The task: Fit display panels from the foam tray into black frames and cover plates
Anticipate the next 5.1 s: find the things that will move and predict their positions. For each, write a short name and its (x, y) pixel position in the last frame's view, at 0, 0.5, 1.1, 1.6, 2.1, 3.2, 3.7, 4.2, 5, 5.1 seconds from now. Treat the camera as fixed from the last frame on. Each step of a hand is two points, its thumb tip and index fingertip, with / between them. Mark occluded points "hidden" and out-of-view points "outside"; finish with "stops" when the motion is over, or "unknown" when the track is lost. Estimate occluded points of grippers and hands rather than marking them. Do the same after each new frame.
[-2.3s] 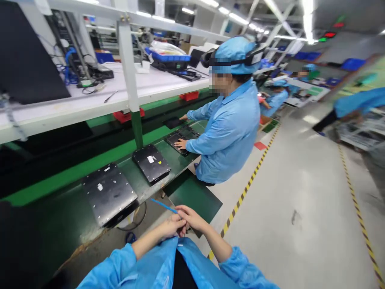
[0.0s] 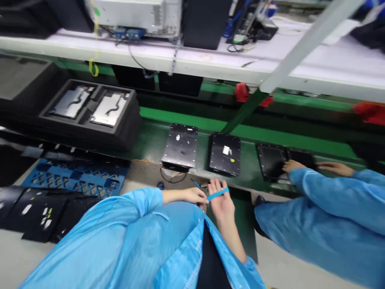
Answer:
metal pry tool: (250, 63) (250, 63) (250, 63) (250, 63) (250, 63) (236, 114) (245, 177) (240, 166) (211, 145) (211, 144)
left hand: (212, 206)/(203, 207) (213, 196)/(205, 204) (205, 186)/(203, 189) (178, 146)/(169, 135) (175, 146)/(167, 138) (176, 143)/(169, 133) (225, 147)/(220, 147) (222, 141)/(220, 136) (197, 132)/(197, 128) (197, 132)/(196, 128)
right hand: (224, 187)/(222, 181) (201, 184)/(202, 178) (204, 167)/(205, 171) (205, 151)/(203, 153) (204, 146)/(204, 148) (261, 110)/(261, 108) (254, 165)/(238, 172) (253, 170)/(240, 172) (216, 146)/(207, 149) (215, 144)/(208, 149)

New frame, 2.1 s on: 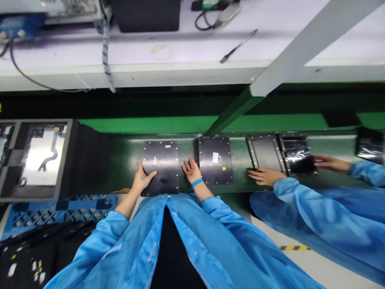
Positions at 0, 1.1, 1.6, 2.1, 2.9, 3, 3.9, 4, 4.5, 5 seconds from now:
metal pry tool: (239, 46) (227, 150) (249, 239) (239, 200) (200, 166) (199, 166) hidden hidden hidden hidden
black cover plate with white stickers: (161, 166) (161, 166) (161, 166) (161, 166) (162, 164) (163, 164) (210, 163) (207, 170) (186, 164) (186, 165)
left hand: (157, 171)/(147, 159) (157, 171)/(146, 158) (216, 158)/(211, 157) (212, 154)/(208, 146) (181, 144)/(180, 138) (181, 144)/(179, 138) (166, 151)/(165, 146) (119, 155)/(120, 154) outside (38, 207)/(35, 207)
right hand: (192, 158)/(193, 159) (266, 153)/(264, 143) (259, 219)/(237, 218) (255, 205)/(238, 201) (205, 167)/(197, 167) (204, 166)/(197, 167) (216, 179)/(223, 186) (214, 180)/(220, 187) (187, 172)/(191, 174) (186, 170)/(188, 170)

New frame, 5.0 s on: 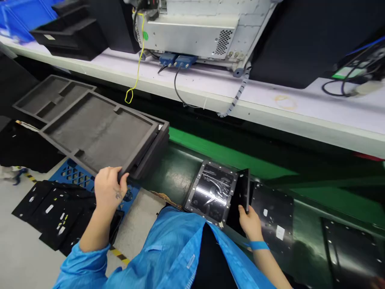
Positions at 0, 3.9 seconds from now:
left hand: (125, 172)/(121, 170) outside/(322, 270)

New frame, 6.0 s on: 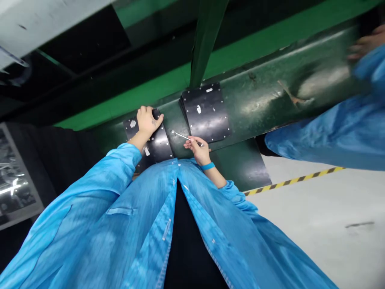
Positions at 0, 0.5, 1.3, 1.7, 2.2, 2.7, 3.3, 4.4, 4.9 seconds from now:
metal pry tool: (186, 137) (173, 133) (172, 135) (171, 136) (169, 145) hidden hidden hidden hidden
black cover plate with yellow and white stickers: (150, 142) (145, 144) (148, 145) (148, 146) (139, 154) (178, 134) (168, 139) (167, 133) (165, 127)
display panel: hidden hidden hidden hidden hidden (146, 150) (149, 148) outside outside
left hand: (163, 115)/(154, 110) (154, 112)/(145, 110) (156, 119)/(145, 114) (155, 121)/(146, 115) (158, 133)/(146, 117) (142, 154)/(135, 145) (147, 151)/(141, 146) unknown
right hand: (190, 138)/(187, 138) (181, 131)/(176, 133) (178, 132)/(175, 133) (175, 133)/(175, 134) (167, 152)/(168, 148) (186, 139)/(197, 141) (172, 150)/(177, 144) (173, 140)/(174, 136) (172, 137)/(172, 133)

